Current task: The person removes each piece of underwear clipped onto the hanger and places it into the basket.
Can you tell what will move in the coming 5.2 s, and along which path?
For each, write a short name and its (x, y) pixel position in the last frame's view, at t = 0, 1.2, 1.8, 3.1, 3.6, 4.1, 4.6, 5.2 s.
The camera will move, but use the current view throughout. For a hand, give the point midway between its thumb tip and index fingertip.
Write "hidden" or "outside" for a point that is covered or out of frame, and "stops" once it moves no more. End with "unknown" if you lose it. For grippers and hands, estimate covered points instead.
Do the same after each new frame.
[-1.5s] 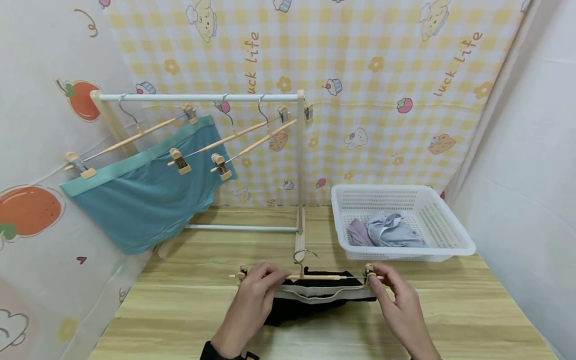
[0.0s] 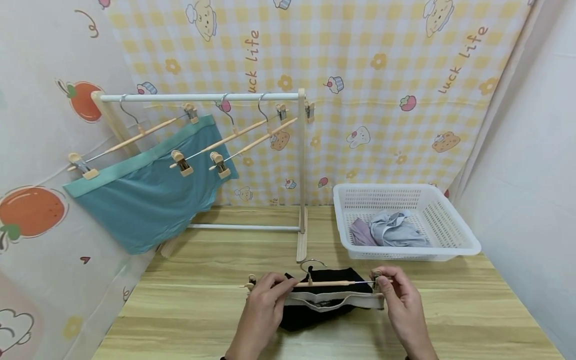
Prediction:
black underwear with beige waistband: (317, 301) (315, 297) (311, 304) (305, 302) (307, 302) (307, 302) (310, 303) (314, 312)
wooden clip hanger: (311, 283) (316, 284) (326, 289) (338, 287) stops
left hand: (291, 287) (297, 288) (307, 291) (295, 279) (281, 270) (282, 276) (284, 279) (282, 282)
right hand: (376, 276) (367, 271) (329, 287) (336, 291) (341, 289) stops

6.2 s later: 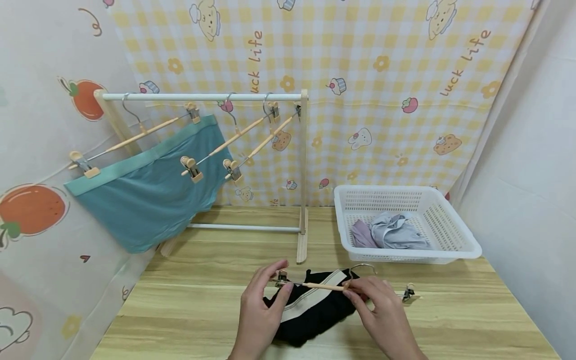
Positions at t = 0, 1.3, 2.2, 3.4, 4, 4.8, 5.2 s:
black underwear with beige waistband: (311, 310) (311, 310) (311, 310) (312, 311) (303, 314) (317, 297) (319, 294)
wooden clip hanger: (344, 289) (329, 296) (324, 296) (283, 279) stops
left hand: (287, 273) (329, 298) (320, 295) (281, 278) stops
right hand: (343, 293) (331, 300) (331, 300) (324, 297) (287, 311) (288, 319) (298, 318)

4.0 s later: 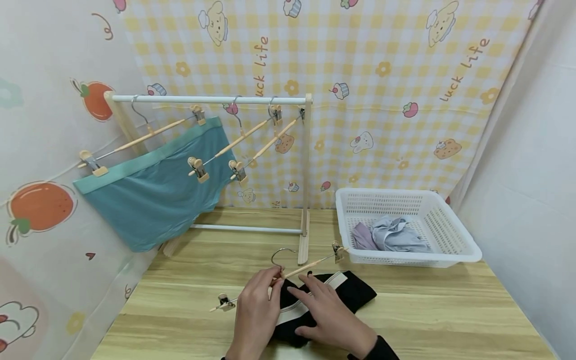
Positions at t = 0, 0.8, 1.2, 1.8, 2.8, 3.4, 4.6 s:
black underwear with beige waistband: (306, 313) (319, 297) (320, 294) (315, 312) (345, 286) (380, 226) (387, 233)
right hand: (289, 311) (290, 319) (299, 319) (314, 323) (355, 282) (397, 219) (397, 200)

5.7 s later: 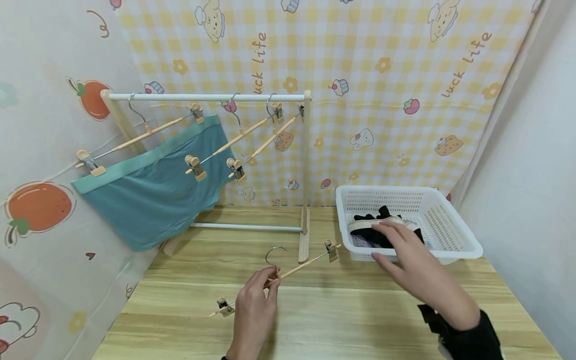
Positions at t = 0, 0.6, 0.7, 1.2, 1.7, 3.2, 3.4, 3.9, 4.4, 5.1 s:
wooden clip hanger: (278, 278) (276, 277) (275, 278) (265, 262) (233, 237) (184, 171) (184, 160) (191, 134) (197, 130) (200, 138)
left hand: (276, 278) (274, 278) (274, 278) (260, 262) (228, 236) (180, 162) (179, 150) (187, 131) (193, 125) (195, 138)
right hand: (370, 241) (367, 286) (367, 290) (377, 294) (384, 296) (376, 304) (375, 304) (376, 306) stops

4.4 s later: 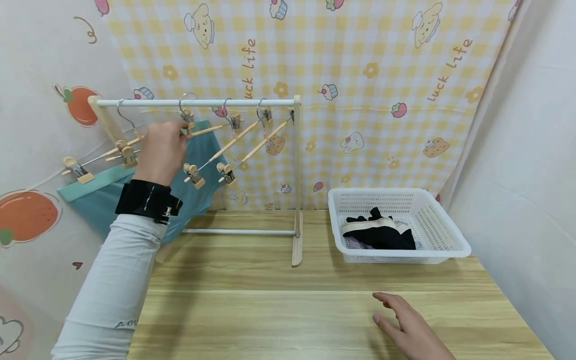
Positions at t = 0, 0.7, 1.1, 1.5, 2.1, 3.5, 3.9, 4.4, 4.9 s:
teal underwear: (114, 197) (114, 197) (114, 197) (114, 197) (114, 197) (144, 196) (156, 206) (188, 224) (221, 235)
wooden clip hanger: (135, 140) (135, 140) (135, 140) (135, 140) (137, 138) (124, 137) (131, 152) (174, 181) (217, 195)
left hand: (184, 130) (185, 143) (173, 134) (132, 117) (102, 137) (96, 151) (107, 165) (149, 191) (192, 204)

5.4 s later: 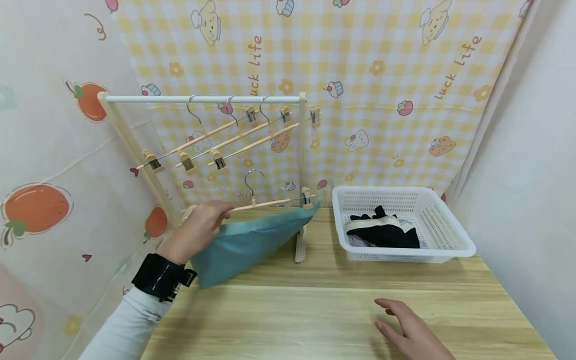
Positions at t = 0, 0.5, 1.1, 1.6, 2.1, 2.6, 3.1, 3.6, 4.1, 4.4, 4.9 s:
teal underwear: (249, 241) (287, 262) (301, 287) (306, 304) (306, 305) (306, 306) (307, 305) (309, 303) (305, 304) stops
wooden clip hanger: (254, 205) (278, 220) (296, 249) (307, 273) (307, 278) (304, 278) (305, 277) (308, 276) stops
left hand: (227, 211) (251, 224) (263, 255) (274, 275) (280, 282) (284, 282) (286, 280) (288, 278) stops
right hand: (372, 313) (373, 309) (385, 281) (372, 273) (368, 275) (365, 274) (366, 274) (369, 272) (374, 273) (373, 272) (372, 268)

